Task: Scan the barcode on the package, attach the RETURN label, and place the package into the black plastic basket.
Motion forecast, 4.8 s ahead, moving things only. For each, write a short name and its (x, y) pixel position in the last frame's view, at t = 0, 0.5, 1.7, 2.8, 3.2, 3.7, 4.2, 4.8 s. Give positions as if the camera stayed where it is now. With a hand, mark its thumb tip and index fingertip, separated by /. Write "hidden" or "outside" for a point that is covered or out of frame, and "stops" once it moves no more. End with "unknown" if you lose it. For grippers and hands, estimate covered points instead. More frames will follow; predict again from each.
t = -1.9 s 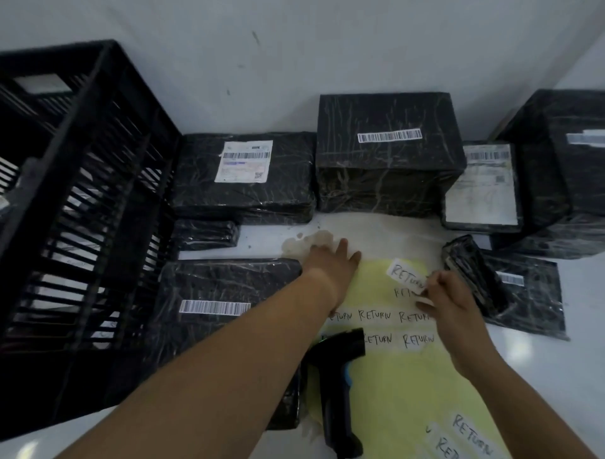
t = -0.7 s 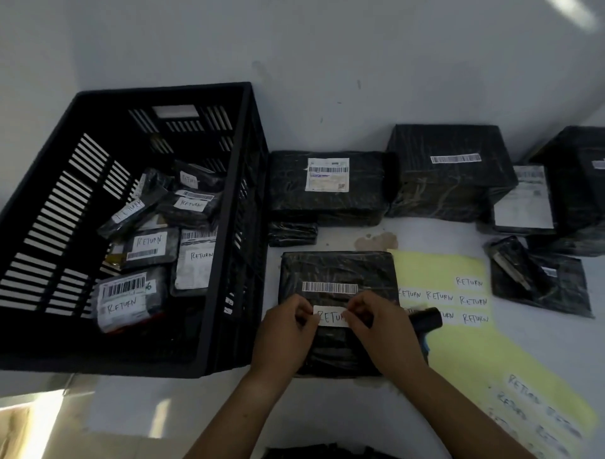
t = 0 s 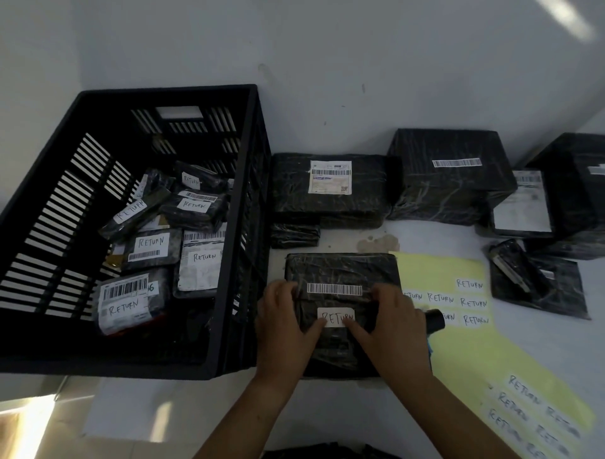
large black wrapped package: (340, 312) (341, 312) (373, 308) (144, 131) (165, 157) (160, 153) (157, 169) (157, 169)
white RETURN label: (336, 317) (339, 316) (362, 310) (139, 134) (159, 159) (154, 149) (149, 150) (149, 150)
left hand: (322, 319)/(299, 287) (326, 304)/(283, 279) (326, 324)/(324, 305) (69, 127)/(64, 111) (104, 156)/(98, 144) (142, 141)/(136, 120) (264, 191)/(258, 151) (260, 193)/(264, 164)
right hand: (349, 320)/(370, 298) (351, 301)/(396, 277) (414, 322)/(428, 292) (171, 141)/(182, 118) (183, 159)/(211, 132) (178, 137)/(193, 102) (312, 230)/(315, 205) (314, 251)/(312, 241)

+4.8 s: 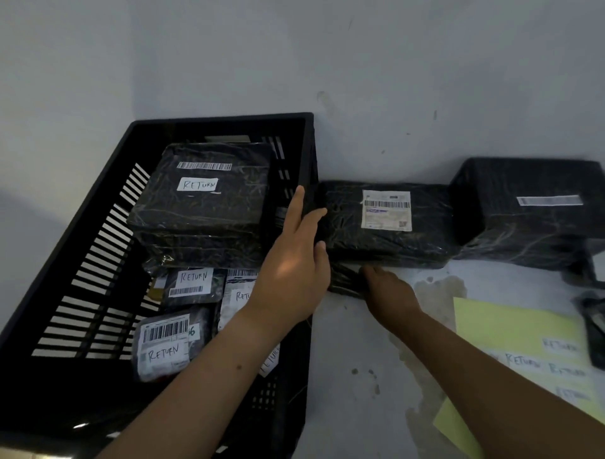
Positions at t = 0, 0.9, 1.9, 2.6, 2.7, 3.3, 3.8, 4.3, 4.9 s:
small black wrapped package: (347, 281) (513, 436) (434, 360) (449, 351) (448, 350) (444, 348) (423, 366) (456, 321) (473, 314)
black handheld barcode scanner: (491, 439) (491, 439) outside outside outside outside (507, 408) (502, 402) (520, 440)
left hand: (322, 241)/(326, 208) (505, 440)/(463, 407) (405, 359)/(417, 354) (419, 352)/(429, 341) (417, 350)/(429, 341) (417, 343)/(433, 344) (411, 370)/(401, 362) (446, 315)/(431, 311) (532, 346)/(530, 327)
right hand: (367, 292)/(363, 280) (578, 426)/(546, 410) outside outside outside outside (489, 441)/(492, 405) (479, 428)/(485, 391) (547, 380)/(540, 362)

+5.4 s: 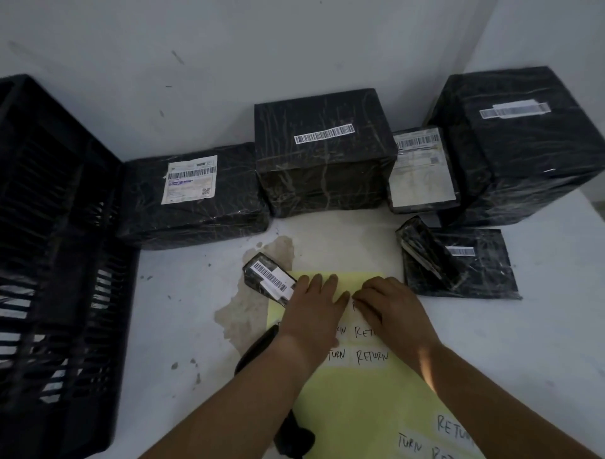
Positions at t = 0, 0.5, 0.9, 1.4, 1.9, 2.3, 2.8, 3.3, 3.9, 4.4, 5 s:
small black wrapped package: (270, 279) (270, 279) (270, 279) (270, 279) (270, 279) (270, 279) (270, 279) (247, 272) (273, 282) (210, 314) outside
white RETURN label: (357, 306) (357, 306) (357, 306) (357, 306) (357, 306) (357, 306) (369, 306) (392, 308) (327, 307) hidden hidden
left hand: (339, 333)/(348, 282) (340, 333)/(343, 280) (341, 334)/(342, 277) (341, 336)/(342, 278) (341, 335)/(342, 278) (341, 336)/(342, 278) (341, 337)/(341, 279) (300, 284)/(313, 241) (253, 276)/(251, 252) (197, 339)/(195, 302) (91, 390)/(181, 338)
right hand: (359, 300)/(358, 299) (361, 302)/(355, 299) (359, 300)/(353, 299) (358, 300)/(352, 300) (367, 303)/(353, 300) (370, 306)/(354, 301) (368, 302)/(363, 300) (398, 304)/(397, 302) (375, 300)/(360, 271) (300, 412)/(271, 429) (197, 443)/(180, 389)

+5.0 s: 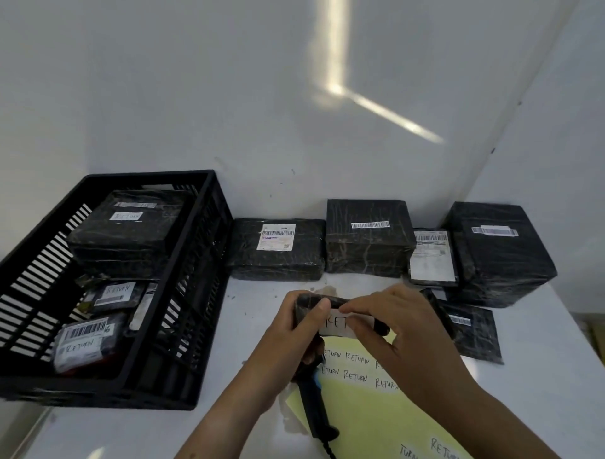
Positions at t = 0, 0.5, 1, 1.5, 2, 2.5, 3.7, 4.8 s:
small black wrapped package: (338, 315) (337, 320) (343, 321) (342, 328) (338, 331) (228, 285) (131, 294) hidden
white RETURN label: (340, 323) (345, 325) (346, 324) (344, 331) (338, 334) (236, 281) (135, 294) hidden
left hand: (332, 297)/(330, 302) (337, 311)/(330, 308) (328, 307)/(329, 308) (332, 319)/(324, 310) (320, 318)/(320, 316) (100, 295)/(120, 281) (33, 287)/(32, 271) (284, 323)/(281, 308)
right hand: (350, 318)/(339, 311) (353, 320)/(348, 310) (355, 325)/(383, 272) (357, 325)/(360, 305) (352, 327)/(352, 312) (251, 285)/(242, 290) (139, 296)/(145, 286) (439, 322)/(456, 294)

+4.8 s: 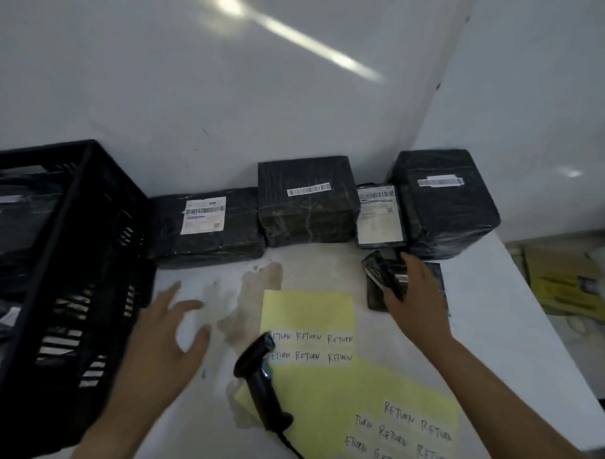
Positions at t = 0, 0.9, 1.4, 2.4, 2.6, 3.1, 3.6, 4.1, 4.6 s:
small black tapered package: (386, 273) (227, 336) (160, 323) (155, 311) (150, 321) (148, 318) (151, 315) (195, 332) (263, 308)
black handheld barcode scanner: (262, 380) (262, 380) (261, 376) (136, 425) (124, 432) (105, 454) (202, 376) (212, 368) (216, 373)
yellow label backing sheet: (308, 344) (308, 344) (308, 344) (308, 344) (308, 344) (308, 344) (308, 344) (308, 344) (319, 338)
left hand: (208, 329)/(204, 311) (172, 320)/(194, 310) (100, 333)/(130, 320) (97, 332)/(103, 322) (99, 337)/(101, 325) (101, 335)/(101, 324) (123, 339)/(114, 324) (168, 345)/(161, 327) (247, 305)/(242, 301)
right hand: (386, 290)/(403, 258) (266, 307)/(251, 313) (234, 393)/(276, 362) outside/(137, 458) outside outside (199, 423)/(198, 391) (207, 395)/(222, 359) (310, 346)/(310, 325)

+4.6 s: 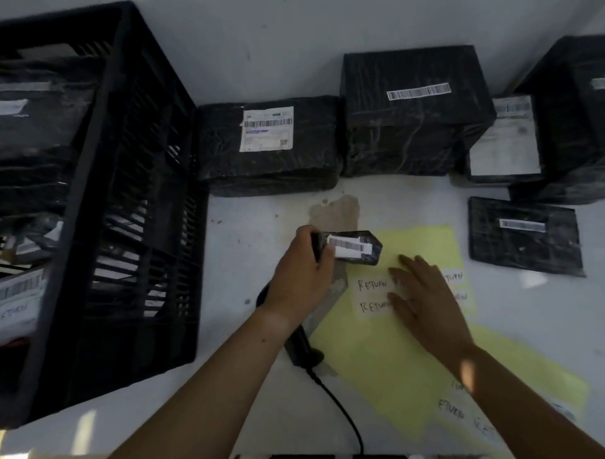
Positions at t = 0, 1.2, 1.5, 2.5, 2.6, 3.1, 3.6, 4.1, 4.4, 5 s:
small black tapered package: (348, 247) (371, 232) (371, 232) (371, 232) (371, 232) (373, 223) (395, 247) (425, 229) (424, 225) (457, 209)
white RETURN label: (372, 284) (372, 284) (372, 284) (377, 288) (383, 289) (411, 269) (424, 252) (414, 245) (417, 240) (444, 223)
left hand: (332, 242)/(325, 236) (357, 302)/(351, 267) (357, 304)/(351, 268) (359, 303)/(350, 267) (359, 302)/(352, 267) (357, 230)/(348, 215) (333, 225)/(377, 238) (418, 221)/(393, 225) (429, 239)/(398, 217) (476, 206)/(425, 187)
right hand: (394, 296)/(394, 273) (391, 284)/(388, 286) (390, 287)/(388, 287) (385, 282)/(394, 278) (394, 284)/(403, 278) (426, 268)/(432, 263) (460, 250)/(474, 245) (459, 240)/(478, 233) (462, 235)/(484, 223) (487, 201)/(518, 142)

